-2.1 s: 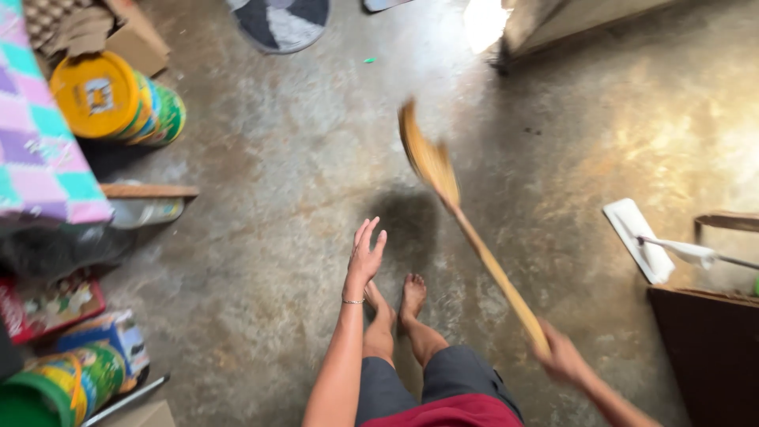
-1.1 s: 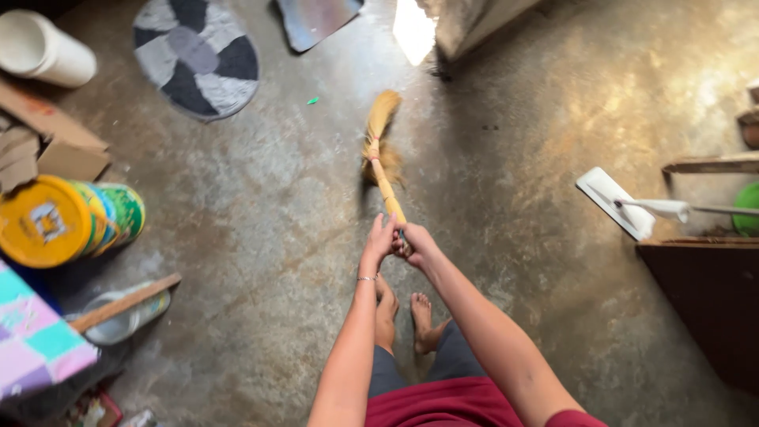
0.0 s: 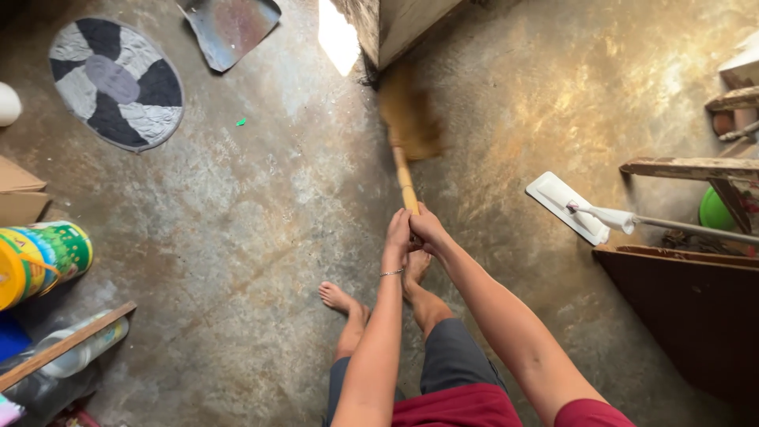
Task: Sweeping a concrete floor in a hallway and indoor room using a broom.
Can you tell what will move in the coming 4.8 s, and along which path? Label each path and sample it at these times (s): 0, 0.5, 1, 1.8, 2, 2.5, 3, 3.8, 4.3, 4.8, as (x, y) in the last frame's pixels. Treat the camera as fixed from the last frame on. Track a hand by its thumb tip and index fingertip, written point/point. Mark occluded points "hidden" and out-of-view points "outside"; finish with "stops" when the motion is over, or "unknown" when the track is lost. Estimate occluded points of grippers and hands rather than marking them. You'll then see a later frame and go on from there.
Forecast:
straw broom with yellow handle: (400, 160) (494, 132) (416, 133) (416, 154) (338, 149) (320, 179) (273, 180) (220, 70) (214, 67) (215, 65)
thin black power cord with plug: hidden (311, 73) (311, 73) (311, 73) (311, 73) (311, 73) (311, 73) (311, 73) outside (338, 20)
left hand: (407, 208)/(408, 206) (497, 219)/(488, 209) (409, 193)/(394, 190) (308, 228)/(305, 226) (286, 238)/(285, 236) (308, 247)/(302, 243) (295, 205)/(291, 182) (249, 67)/(239, 65) (235, 77)/(225, 82) (232, 74)/(225, 77)
right hand: (407, 215)/(404, 209) (517, 212)/(517, 206) (432, 197)/(443, 178) (426, 207)/(428, 198) (363, 201)/(362, 195) (375, 226)/(371, 217) (304, 190)/(302, 197) (328, 27)/(330, 23) (354, 24)/(343, 10) (372, 43)/(371, 42)

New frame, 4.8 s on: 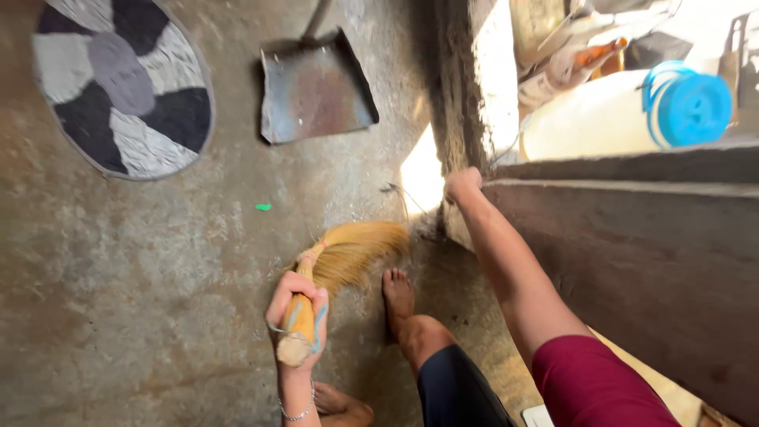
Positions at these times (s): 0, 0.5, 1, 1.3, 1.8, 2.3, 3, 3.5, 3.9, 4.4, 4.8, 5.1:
straw broom with yellow handle: (306, 268) (309, 261) (297, 308) (302, 332) outside outside (9, 320) outside outside outside (149, 316) (78, 378)
thin black power cord with plug: (451, 190) (534, 51) hidden hidden hidden hidden hidden hidden hidden hidden hidden hidden
left hand: (323, 292)/(313, 298) (333, 276)/(323, 284) (354, 315)/(339, 324) (333, 360)/(318, 375) outside outside outside outside outside outside outside outside
right hand: (458, 200)/(457, 195) (537, 75)/(530, 79) (490, 99)/(516, 88) (334, 305)/(350, 338) outside outside (84, 358)/(91, 361) outside (44, 338)/(49, 302) (11, 341)/(1, 304) (200, 408)/(193, 362) outside

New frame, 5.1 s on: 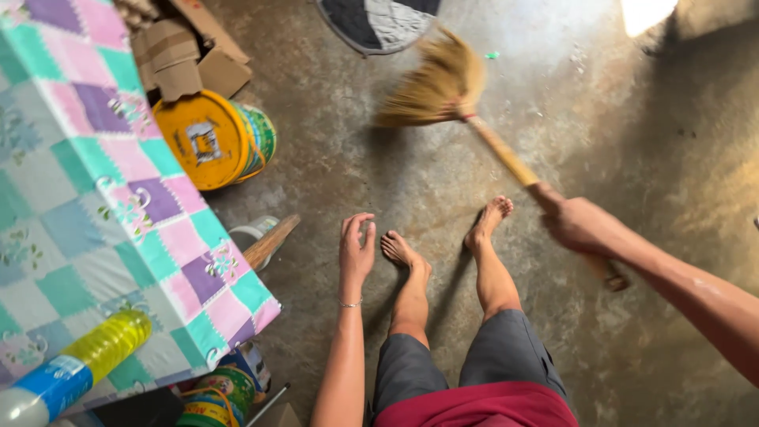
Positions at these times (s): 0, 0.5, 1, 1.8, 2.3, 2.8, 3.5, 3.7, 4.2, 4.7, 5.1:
straw broom with yellow handle: (483, 129) (418, 220) (584, 124) (413, 197) (595, 124) (561, 113) (266, 32) (290, 55) (470, 139) (593, 133) (661, 133)
left hand: (373, 224)/(371, 215) (392, 219)/(389, 212) (438, 203)/(435, 196) (439, 191)/(436, 182) (459, 187)/(456, 179) (447, 175)/(447, 168) (307, 148)/(305, 135) (292, 165)/(292, 154) (382, 141)/(383, 130) (466, 145)/(465, 135) (570, 174)/(570, 161)
right hand: (549, 217)/(534, 184) (479, 248)/(466, 246) (622, 169)/(612, 161) (443, 214)/(441, 220) (617, 178)/(612, 174) (593, 191)/(583, 170) (315, 76)/(308, 92) (324, 80)/(320, 83) (529, 190)/(523, 199) (599, 222)/(604, 198) (634, 249)/(641, 226)

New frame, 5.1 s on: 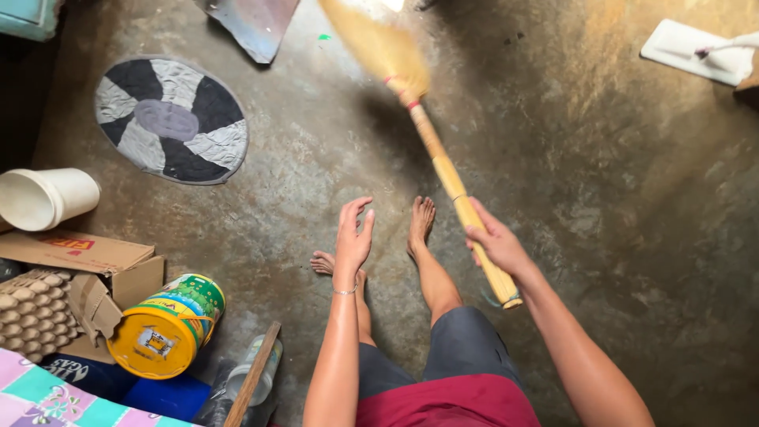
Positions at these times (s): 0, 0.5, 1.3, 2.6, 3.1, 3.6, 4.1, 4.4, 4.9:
straw broom with yellow handle: (422, 122) (491, 120) (505, 77) (491, 190) (596, 311) (683, 369) outside outside outside
left hand: (373, 212)/(369, 199) (391, 209)/(388, 197) (364, 212)/(363, 202) (457, 251)/(458, 234) (565, 341)/(565, 322) (655, 384)/(655, 364) outside outside outside
right hand: (467, 231)/(469, 199) (503, 207)/(511, 180) (528, 145)/(524, 118) (470, 268)/(481, 240) (542, 386)/(559, 359) outside/(639, 405) outside/(732, 404) outside outside

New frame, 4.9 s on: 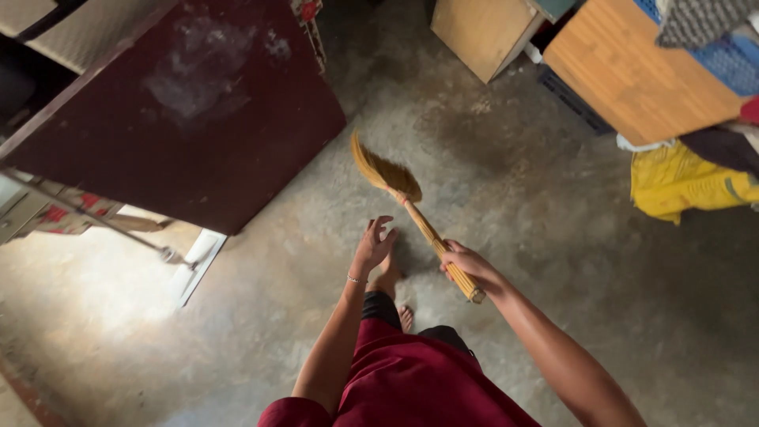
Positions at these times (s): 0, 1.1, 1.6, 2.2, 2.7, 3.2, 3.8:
straw broom with yellow handle: (413, 211) outside (374, 36) outside (361, 48) (403, 145) (329, 255)
left hand: (397, 231)/(391, 217) (386, 81)/(377, 82) (389, 71)/(383, 73) (398, 68)/(392, 70) (402, 94)/(396, 95) (406, 177)/(398, 180) (368, 242)/(355, 249)
right hand: (442, 261)/(435, 249) (394, 9)/(396, 13) (416, 44)/(412, 44) outside (394, 63)/(390, 56) (443, 165)/(443, 160) (363, 250)/(367, 248)

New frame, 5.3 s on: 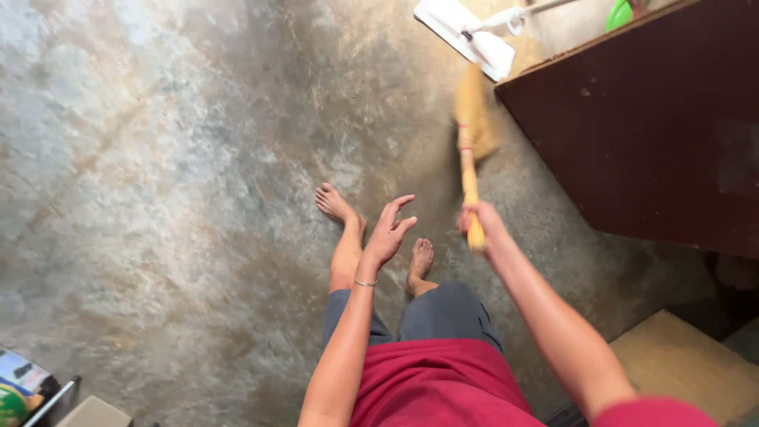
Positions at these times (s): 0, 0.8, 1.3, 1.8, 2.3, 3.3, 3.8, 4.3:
straw broom with yellow handle: (466, 157) (391, 97) (412, 100) (443, 123) (287, 70) outside outside outside
left hand: (415, 221)/(413, 199) (317, 191)/(319, 171) (325, 192)/(327, 172) (339, 167)/(340, 148) (278, 116)/(280, 103) (283, 38)/(281, 23) outside outside
right hand: (463, 205)/(469, 208) (397, 177)/(407, 162) (398, 139)/(406, 136) (437, 186)/(451, 178) (291, 125)/(292, 123) (369, 56)/(373, 34) outside outside

